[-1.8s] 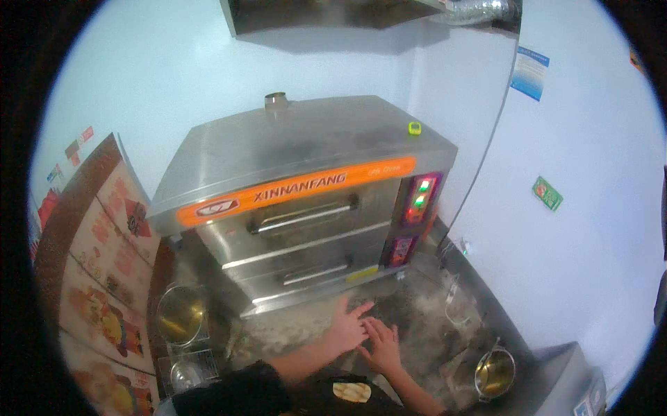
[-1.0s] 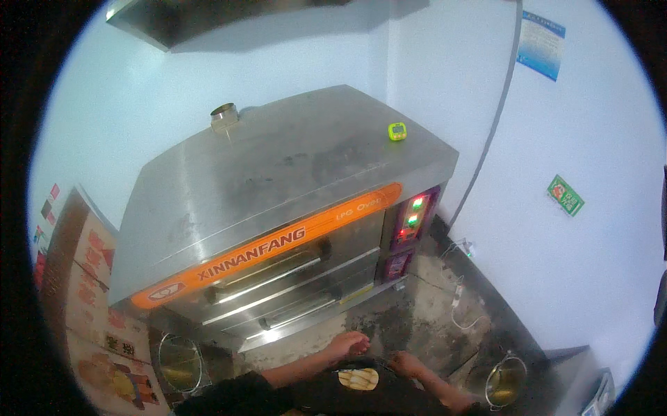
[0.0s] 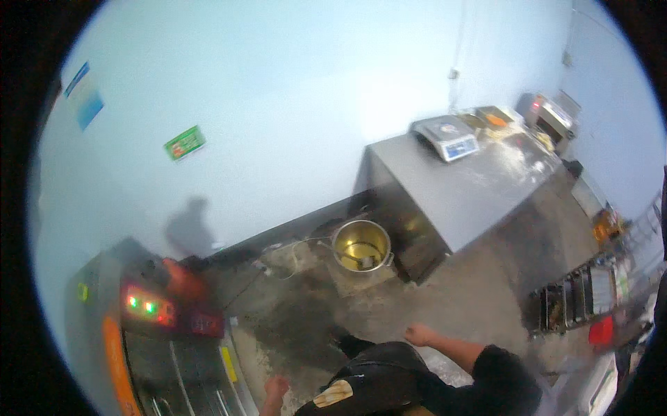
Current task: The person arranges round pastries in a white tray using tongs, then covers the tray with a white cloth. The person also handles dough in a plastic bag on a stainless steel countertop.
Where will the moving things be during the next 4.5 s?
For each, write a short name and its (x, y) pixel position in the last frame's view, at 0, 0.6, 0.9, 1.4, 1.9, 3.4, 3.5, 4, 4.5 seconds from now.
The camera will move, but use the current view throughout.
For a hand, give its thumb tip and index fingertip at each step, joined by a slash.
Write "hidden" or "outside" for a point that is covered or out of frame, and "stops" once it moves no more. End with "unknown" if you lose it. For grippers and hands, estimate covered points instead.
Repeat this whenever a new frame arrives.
pile of dough strips: (544, 139) (544, 139) (544, 139) (544, 139) (544, 139) (546, 138) (548, 134) (537, 141) (533, 148)
left hand: (282, 375)/(285, 378) (395, 340)/(392, 340) (472, 282)/(469, 284) (516, 210)/(515, 211) (495, 152)/(490, 147) (493, 150)/(490, 147) (498, 150)/(495, 148) (531, 151)/(528, 150) (532, 158)/(526, 151)
right hand: (403, 338)/(407, 337) (482, 376)/(481, 371) (521, 326)/(520, 328) (542, 281)/(541, 289) (561, 182)/(562, 186) (549, 142)/(550, 137) (551, 138)/(552, 134) (544, 138)/(542, 135) (540, 160)/(535, 151)

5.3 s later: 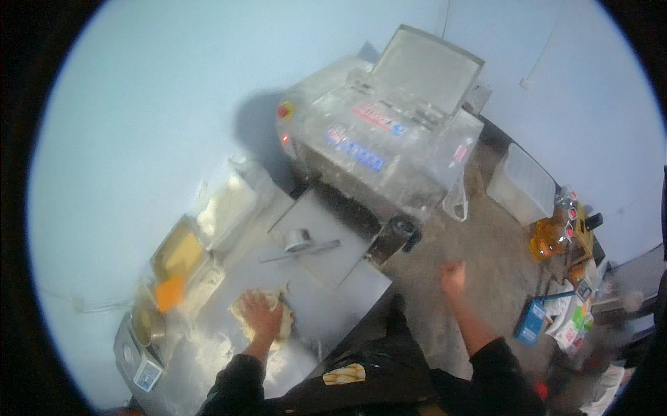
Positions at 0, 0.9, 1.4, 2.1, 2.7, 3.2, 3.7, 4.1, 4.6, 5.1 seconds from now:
pile of dough strips: (263, 315) (262, 317) (262, 317) (262, 317) (265, 313) (249, 296) (182, 292) (240, 336) (217, 317) (225, 344)
translucent plastic bag: (455, 198) (517, 121) (446, 254) (282, 399) outside (221, 363) (210, 352) (187, 377) (215, 341) (224, 339)
left hand: (281, 306)/(258, 291) (323, 351)/(300, 352) (403, 294)/(396, 293) outside outside/(213, 411) (213, 396)/(202, 382) (189, 365)/(179, 345) (204, 375)/(186, 350) (263, 376)/(252, 352) (185, 396)/(173, 378)
right hand: (443, 266)/(445, 264) (542, 124)/(537, 127) (445, 291)/(443, 289) (328, 337)/(324, 320) (267, 327)/(248, 300) (244, 291)/(240, 284) (184, 292)/(176, 278) (222, 322)/(223, 330) (220, 300)/(213, 305) (242, 281)/(237, 272)

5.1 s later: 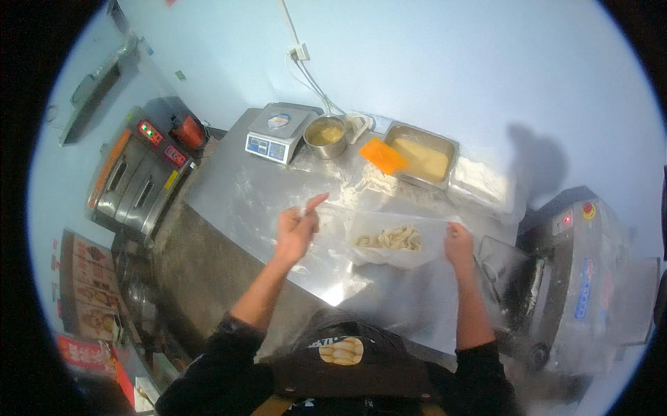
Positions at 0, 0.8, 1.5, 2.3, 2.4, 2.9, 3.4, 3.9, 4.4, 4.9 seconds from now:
pile of dough strips: (390, 244) (375, 259) outside outside outside outside outside (262, 354) (303, 331) (263, 265)
translucent plastic bag: (390, 239) (377, 254) outside outside outside outside outside (303, 349) (304, 311) (263, 259)
left hand: (313, 218)/(327, 199) (306, 272)/(314, 269) outside/(405, 407) outside/(498, 415) outside/(482, 407) outside outside (314, 361)/(309, 343) (274, 317)/(275, 299) (252, 264)/(253, 254)
right hand: (445, 234)/(449, 225) (455, 206)/(451, 214) outside outside/(478, 411) outside outside/(492, 412) (445, 394)/(437, 382) (427, 401)/(413, 403) (312, 319)/(304, 323) (274, 260)/(268, 257)

